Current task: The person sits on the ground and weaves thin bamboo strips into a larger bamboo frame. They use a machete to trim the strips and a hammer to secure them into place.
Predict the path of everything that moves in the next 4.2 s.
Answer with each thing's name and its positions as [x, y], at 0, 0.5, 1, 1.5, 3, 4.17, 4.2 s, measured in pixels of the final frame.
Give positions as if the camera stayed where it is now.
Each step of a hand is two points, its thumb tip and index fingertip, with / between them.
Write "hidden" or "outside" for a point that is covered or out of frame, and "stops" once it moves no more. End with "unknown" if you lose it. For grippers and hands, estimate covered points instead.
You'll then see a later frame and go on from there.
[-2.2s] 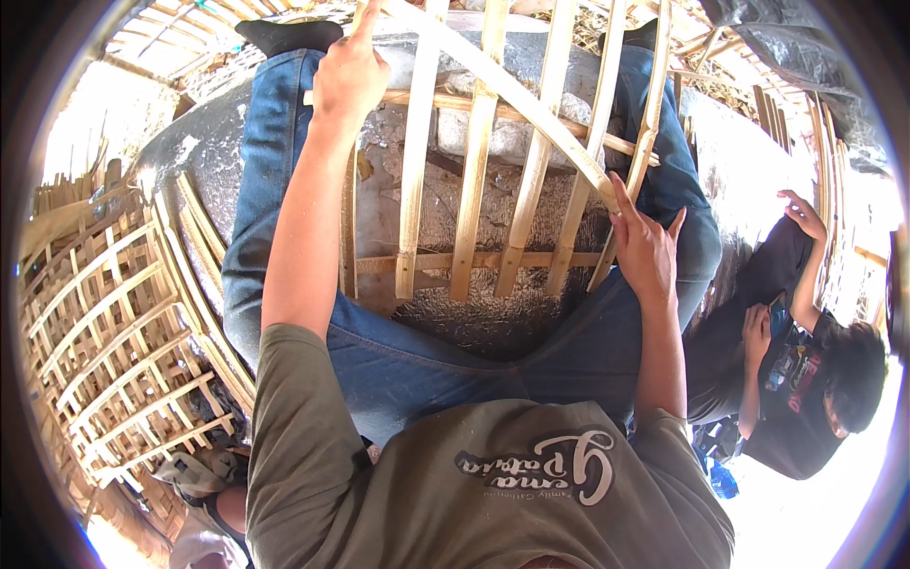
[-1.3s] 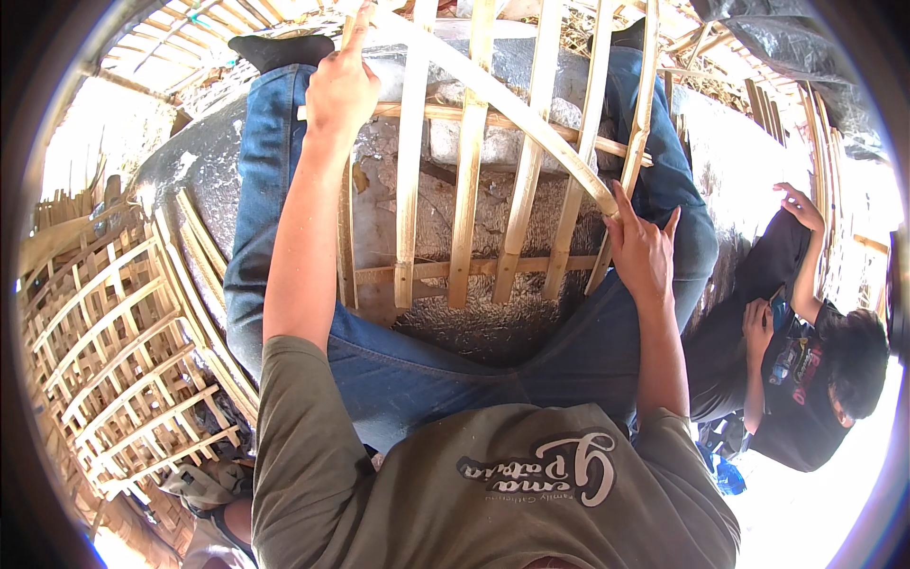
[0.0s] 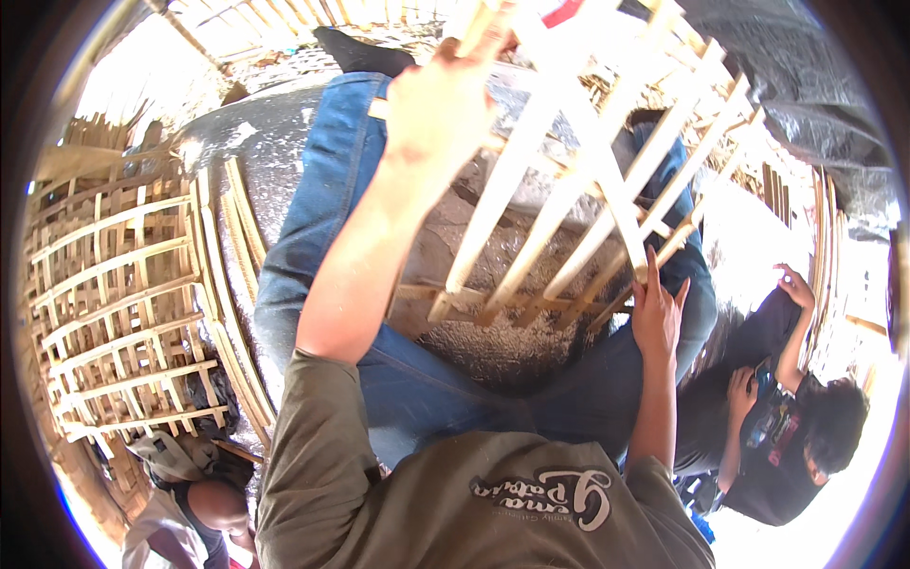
bamboo lattice frame: [569, 185] [705, 196] [575, 326] [561, 375] [839, 167] [552, 155] [552, 154]
loose bamboo strip: [586, 125] [597, 163] [613, 236] [623, 388] hidden [566, 103] [564, 101]
left hand: [475, 83]/[507, 6] [609, 154]/[714, 84] [677, 336]/[758, 322] [683, 412]/[746, 409] [707, 227]/[784, 140] [411, 31]/outside [409, 29]/outside
right hand: [637, 285]/[652, 249] [652, 301]/[666, 280] [582, 324]/[594, 336] [601, 455]/[610, 449] [658, 295]/[669, 281] [641, 260]/[652, 221] [642, 258]/[654, 220]

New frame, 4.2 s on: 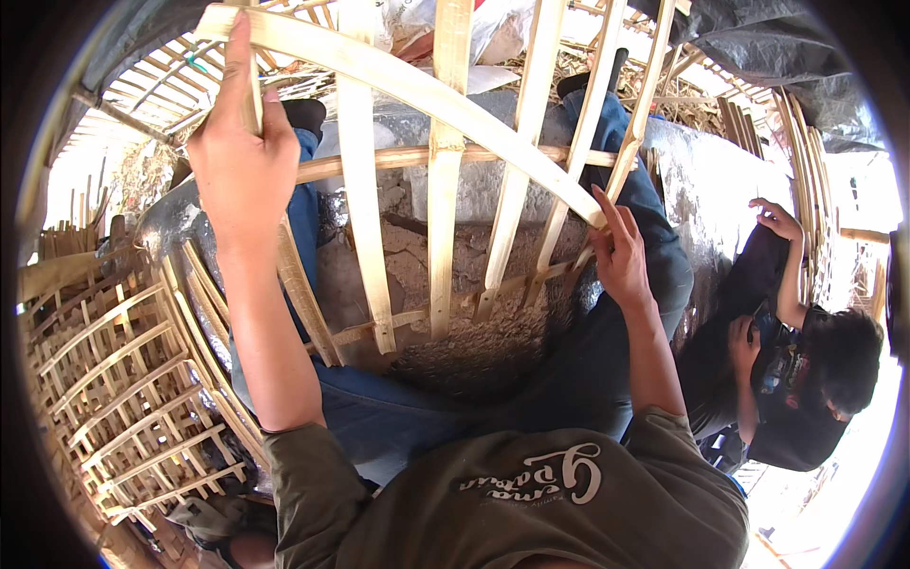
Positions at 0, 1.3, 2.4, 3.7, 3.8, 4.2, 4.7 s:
bamboo lattice frame: [446, 164] [464, 185] [463, 184] [464, 186] [464, 184] [449, 151] [414, 129]
loose bamboo strip: [444, 105] [456, 158] [456, 155] [456, 158] [456, 158] [446, 117] [424, 89]
left hand: [267, 99]/[252, 20] [322, 141]/[315, 89] [330, 142]/[323, 87] [322, 141]/[319, 85] [320, 140]/[317, 84] [293, 104]/[288, 52] [255, 85]/[253, 35]
right hand: [592, 233]/[594, 190] [575, 243]/[576, 213] [578, 243]/[580, 216] [577, 244]/[579, 217] [577, 244]/[578, 218] [573, 203]/[575, 167] [563, 164]/[566, 125]

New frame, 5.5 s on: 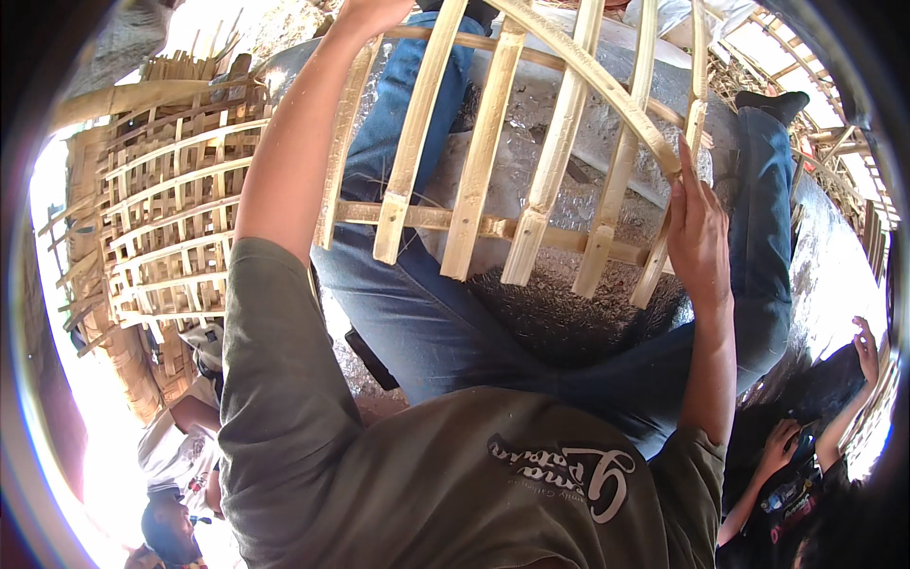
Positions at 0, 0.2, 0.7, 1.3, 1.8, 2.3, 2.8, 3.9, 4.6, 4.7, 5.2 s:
bamboo lattice frame: [533, 71] [522, 81] [505, 85] [522, 90] [516, 92] [518, 88] [521, 96] [517, 91] [552, 94] [546, 95] [533, 104]
loose bamboo strip: [569, 50] [554, 58] [521, 57] [536, 66] [533, 64] [534, 58] [547, 71] [540, 67] [549, 79] stops
left hand: [394, 1]/outside [384, 16]/outside [370, 24]/outside [378, 40]/outside [394, 38]/outside [643, 121]/[646, 69] [651, 134]/[643, 86] [655, 132]/[649, 84] [635, 119]/[627, 76] stops
right hand: [677, 183]/[682, 135] [669, 183]/[672, 137] [651, 181]/[653, 136] [658, 175]/[670, 141] [660, 177]/[669, 134] [661, 176]/[670, 132] [682, 181]/[709, 140] [766, 301]/[785, 294] outside/[294, 535] [320, 564]/[277, 532] [216, 409]/[210, 364]

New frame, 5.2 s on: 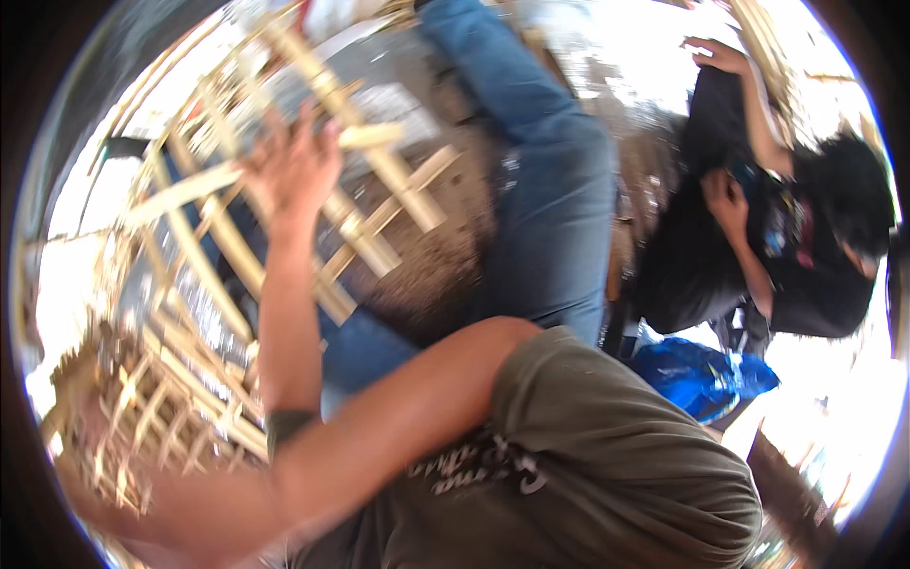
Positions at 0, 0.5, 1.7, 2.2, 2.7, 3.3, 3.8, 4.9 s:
bamboo lattice frame: [263, 192] [244, 205] [268, 200] [269, 192] [273, 187] [272, 187] [269, 186] hidden
loose bamboo strip: [256, 165] [261, 144] [254, 161] [254, 164] [260, 159] [262, 157] [260, 158] hidden
left hand: [334, 122]/[310, 99] [363, 117]/[322, 87] [338, 120]/[306, 99] stops
right hand: [193, 534]/[176, 511] [301, 223]/[270, 166] [512, 168]/[521, 134] [526, 190]/[543, 147] [612, 232]/[619, 227] [607, 241]/[612, 231] [632, 161]/[640, 157] [616, 119]/[617, 113]

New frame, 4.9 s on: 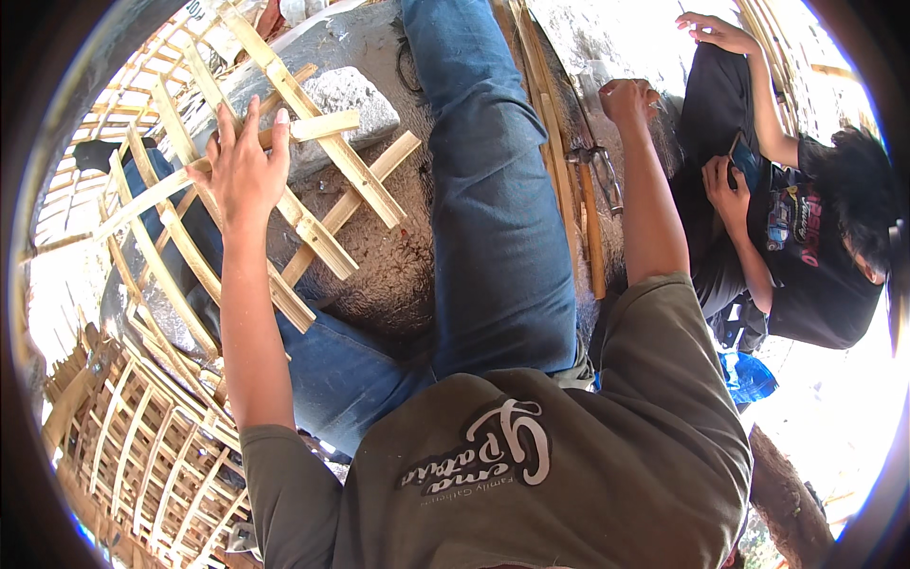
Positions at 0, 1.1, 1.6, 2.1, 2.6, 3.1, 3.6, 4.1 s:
small nail: hidden hidden hidden hidden hidden [508, 40] [334, 97] [323, 110]
right hand: [603, 96]/[604, 90] [612, 86]/[614, 83] [630, 72]/[631, 74] [630, 76]/[629, 71] [635, 72]/[635, 63] [516, 37]/[506, 32] [340, 102]/[337, 92] [326, 109]/[330, 98]

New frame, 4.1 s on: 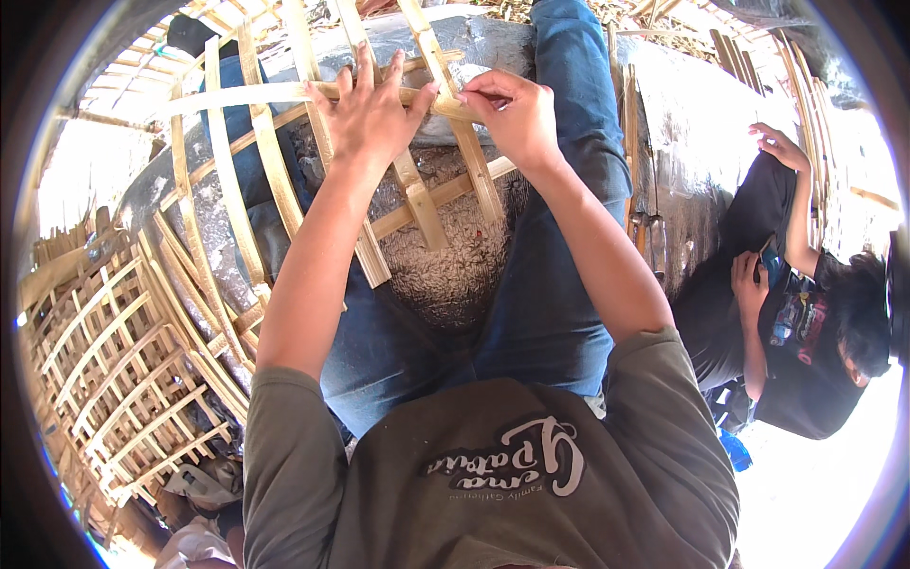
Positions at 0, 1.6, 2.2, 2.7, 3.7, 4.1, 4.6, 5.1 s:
right hand: [461, 95]/[468, 87] [469, 102]/[466, 93] [471, 100]/[471, 91] [469, 102]/[469, 93] [464, 104]/[467, 102] stops

